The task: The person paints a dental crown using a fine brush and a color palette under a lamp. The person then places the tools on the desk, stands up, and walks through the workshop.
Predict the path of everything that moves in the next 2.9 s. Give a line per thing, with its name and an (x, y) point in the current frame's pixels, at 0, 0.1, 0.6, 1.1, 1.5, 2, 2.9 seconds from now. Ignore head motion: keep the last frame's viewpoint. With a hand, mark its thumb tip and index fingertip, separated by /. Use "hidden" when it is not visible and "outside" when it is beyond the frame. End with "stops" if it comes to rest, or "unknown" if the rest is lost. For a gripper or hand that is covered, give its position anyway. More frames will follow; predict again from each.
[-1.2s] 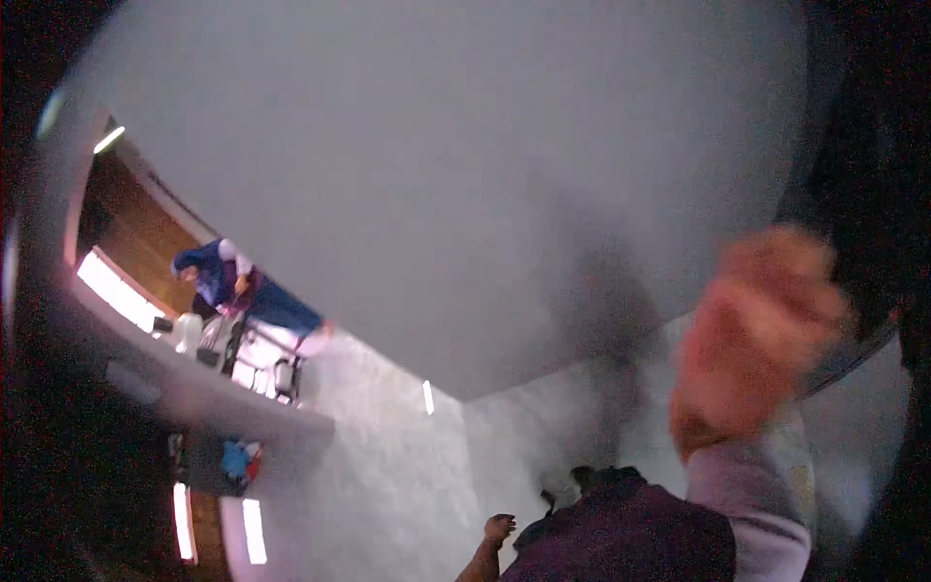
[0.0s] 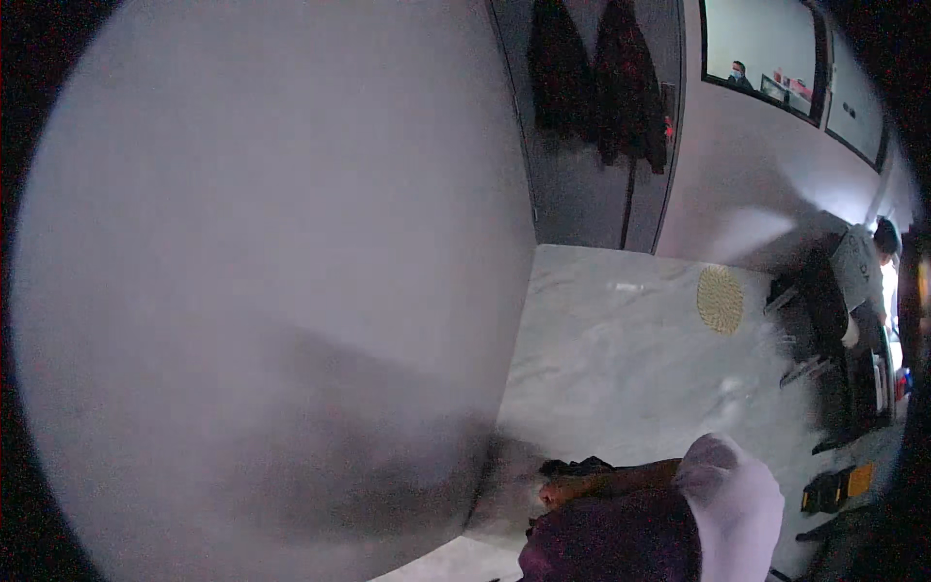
left hand: (510, 537)/(510, 535) (512, 526)/(512, 524) (506, 506)/(505, 506) (521, 520)/(518, 523) (515, 538)/(522, 543) outside outside
right hand: (534, 490)/(536, 487) (529, 489)/(531, 485) (486, 444)/(481, 441) (492, 405)/(461, 421) (452, 490)/(446, 494) outside outside

